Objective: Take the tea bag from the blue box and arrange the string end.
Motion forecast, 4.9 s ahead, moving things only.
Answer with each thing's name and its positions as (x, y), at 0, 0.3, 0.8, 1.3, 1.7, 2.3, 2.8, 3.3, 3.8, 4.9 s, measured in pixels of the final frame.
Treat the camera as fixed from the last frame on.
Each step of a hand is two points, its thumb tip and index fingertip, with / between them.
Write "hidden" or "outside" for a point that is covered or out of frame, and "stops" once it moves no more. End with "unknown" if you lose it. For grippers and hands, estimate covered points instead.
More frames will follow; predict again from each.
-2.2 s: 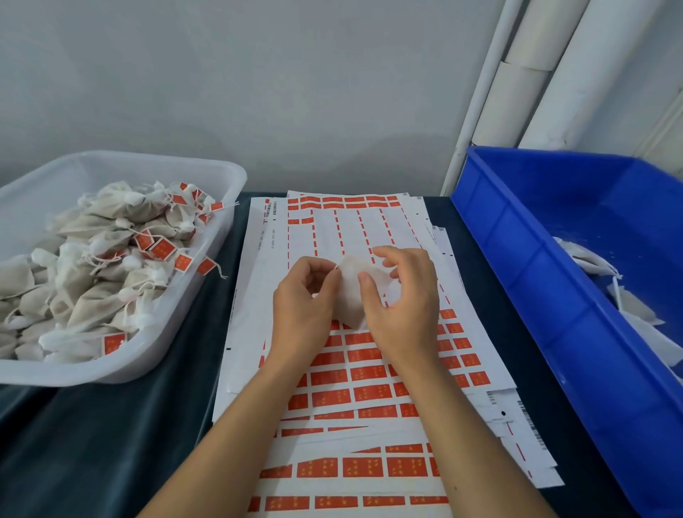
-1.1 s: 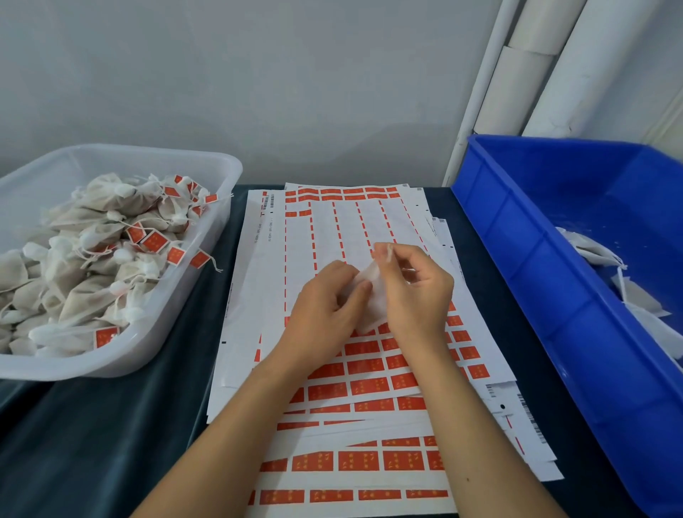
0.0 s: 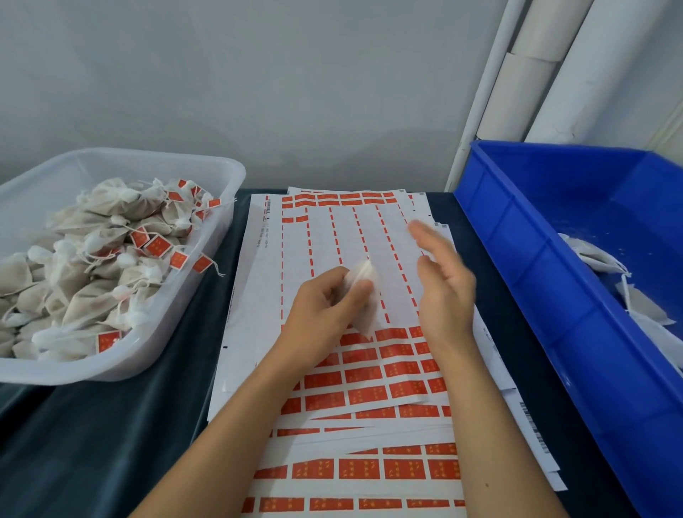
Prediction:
white tea bag with string: (362, 297) (362, 307) (369, 308) (372, 303) (367, 311) (365, 311) (337, 284) (355, 290) (353, 301) (343, 281)
left hand: (368, 276)/(362, 297) (369, 277)/(378, 282) (388, 307)/(384, 313) (388, 310)/(383, 309) (351, 266)/(372, 279) (374, 298)/(383, 319) (340, 262)/(362, 265) (359, 282)/(367, 309) (365, 295)/(369, 309) (348, 273)/(354, 280)
right hand: (421, 251)/(415, 220) (371, 270)/(350, 257) (385, 262)/(382, 263) (394, 254)/(389, 258) (385, 254)/(382, 256) (399, 252)/(398, 256) (364, 278)/(365, 280) (364, 268)/(365, 276) (366, 276)/(365, 285) (364, 277)/(361, 282)

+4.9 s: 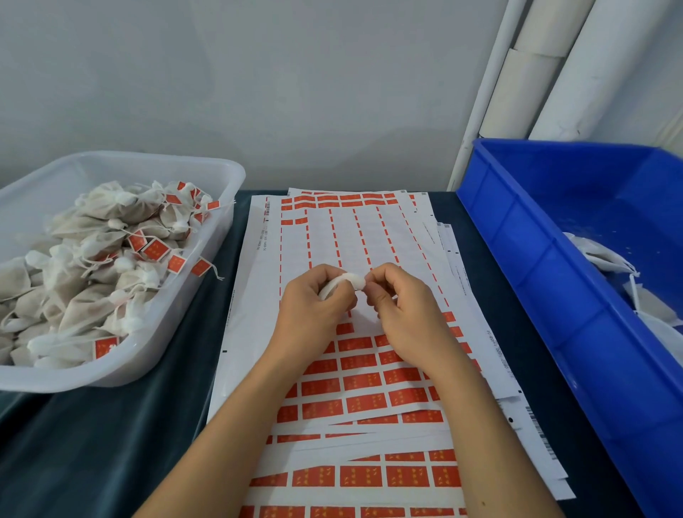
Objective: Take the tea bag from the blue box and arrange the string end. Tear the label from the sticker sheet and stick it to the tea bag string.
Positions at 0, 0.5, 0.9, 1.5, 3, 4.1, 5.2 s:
white tea bag with string: (344, 284) (345, 291) (350, 301) (351, 304) (349, 309) (292, 285) hidden
small red label: (345, 328) (345, 328) (345, 328) (345, 328) (345, 328) (345, 328) (324, 325)
sticker sheet with red labels: (362, 303) (362, 303) (362, 303) (362, 303) (362, 303) (360, 291) (356, 290)
left hand: (349, 276)/(355, 283) (362, 279)/(366, 300) (359, 277)/(370, 305) (353, 277)/(365, 304) (355, 287)/(379, 292) (280, 249)/(295, 248) (293, 256)/(310, 254)
right hand: (365, 280)/(362, 285) (367, 277)/(366, 276) (368, 273)/(370, 268) (361, 291)/(361, 282) (404, 272)/(403, 272) (339, 327)/(356, 285) (319, 326)/(341, 311)

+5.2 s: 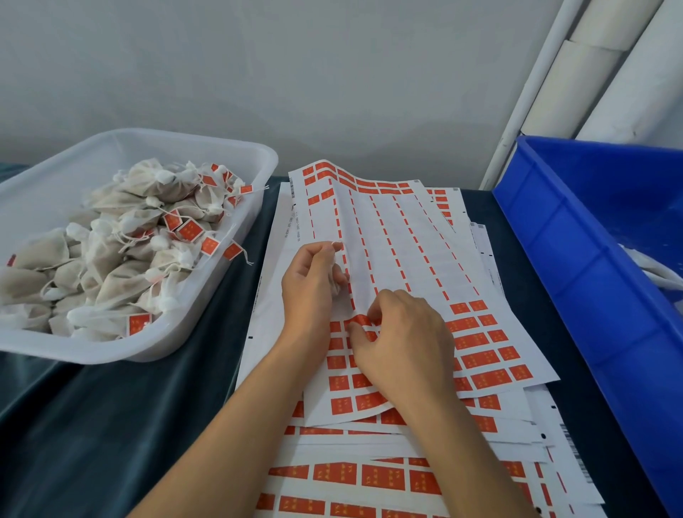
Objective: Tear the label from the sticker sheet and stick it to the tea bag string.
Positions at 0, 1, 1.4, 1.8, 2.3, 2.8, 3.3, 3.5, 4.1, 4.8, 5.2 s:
small red label: (362, 319) (362, 322) hidden hidden hidden (380, 325) (365, 327) (371, 320) (390, 301) (414, 278) (412, 267)
left hand: (325, 246)/(342, 244) (333, 246)/(347, 246) (334, 246)/(348, 247) (334, 245)/(348, 247) (331, 244)/(346, 246) (329, 244)/(344, 244) (328, 247)/(345, 247) (330, 247)/(345, 247) (330, 245)/(345, 246) (332, 243)/(344, 248) (350, 246)/(361, 256)
right hand: (347, 319)/(369, 306) (347, 314)/(362, 316) (348, 315)/(361, 322) (347, 313)/(359, 320) (349, 324)/(365, 328) (358, 315)/(364, 321) (345, 323)/(361, 318) (348, 327)/(364, 329) (351, 324)/(363, 328) (429, 265)/(423, 266) (420, 269)/(411, 262)

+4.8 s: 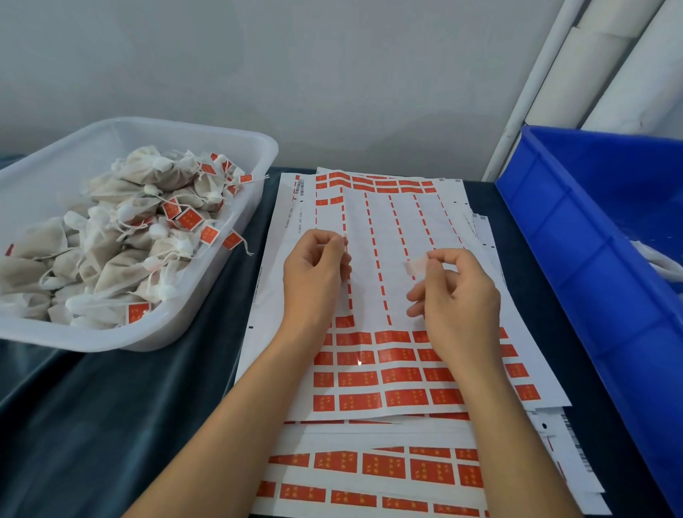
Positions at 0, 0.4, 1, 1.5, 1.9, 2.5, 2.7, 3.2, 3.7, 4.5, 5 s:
small red label: (416, 267) (413, 256) (414, 247) (412, 254) (406, 257) (402, 257) (402, 256) (392, 256) (398, 264) (396, 262) (392, 263)
left hand: (333, 233)/(345, 238) (351, 236)/(362, 246) (375, 242)/(385, 253) (393, 248)/(402, 257) (396, 254)/(408, 265) (387, 251)/(403, 268) (383, 254)/(404, 266) (384, 246)/(395, 268) (396, 255)/(401, 273) (395, 255)/(400, 271) (389, 255)/(393, 276)
right hand: (432, 255)/(425, 256) (422, 259)/(413, 252) (418, 251)/(419, 239) (420, 250)/(417, 246) (415, 253)/(414, 250) (406, 252)/(411, 247) (407, 251)/(413, 245) (431, 245)/(414, 244) (420, 253)/(408, 266) (410, 260)/(402, 262) (417, 256)/(395, 263)

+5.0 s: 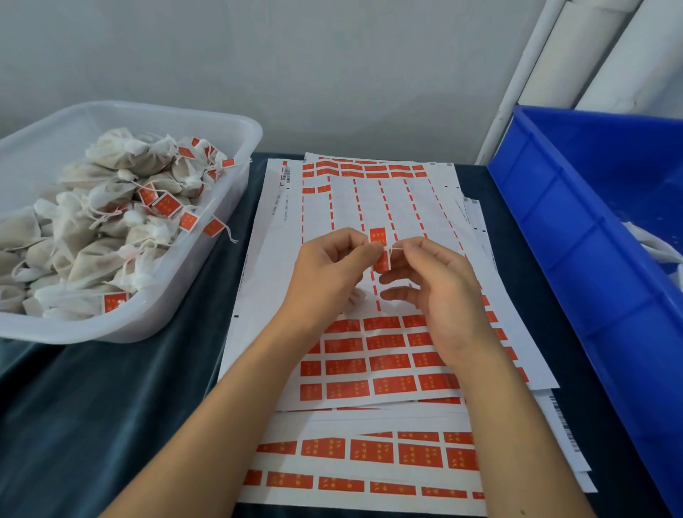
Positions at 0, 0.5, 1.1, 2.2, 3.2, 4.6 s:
white tea bag with string: (353, 296) hidden hidden hidden hidden (343, 307)
small red label: (379, 248) (383, 258) (377, 259) (377, 255) (390, 255) (389, 268)
left hand: (376, 240)/(380, 262) (382, 248)/(389, 265) (377, 246)/(378, 264) (375, 243)/(380, 260) (386, 250)/(374, 240) (385, 256)/(389, 268)
right hand: (404, 241)/(382, 248) (393, 255)/(379, 267) (405, 250)/(395, 245) (388, 261)/(383, 242) (399, 251)/(395, 255) (397, 247)/(396, 254)

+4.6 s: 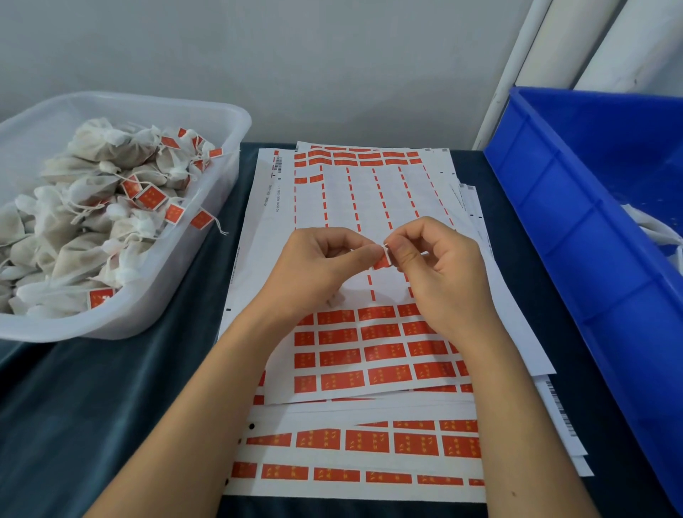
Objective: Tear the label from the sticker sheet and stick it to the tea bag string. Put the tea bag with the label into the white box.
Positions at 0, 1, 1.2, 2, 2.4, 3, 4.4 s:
left hand: (378, 245)/(383, 257) (370, 241)/(377, 252) (369, 240)/(374, 252) (369, 246)/(373, 257) (367, 249)/(372, 258) (335, 260)/(333, 262) (353, 248)/(368, 229)
right hand: (390, 235)/(389, 243) (379, 249)/(373, 260) (381, 248)/(376, 259) (384, 248)/(380, 250) (382, 251)/(380, 254) (381, 237)/(380, 235) (353, 273)/(342, 279)

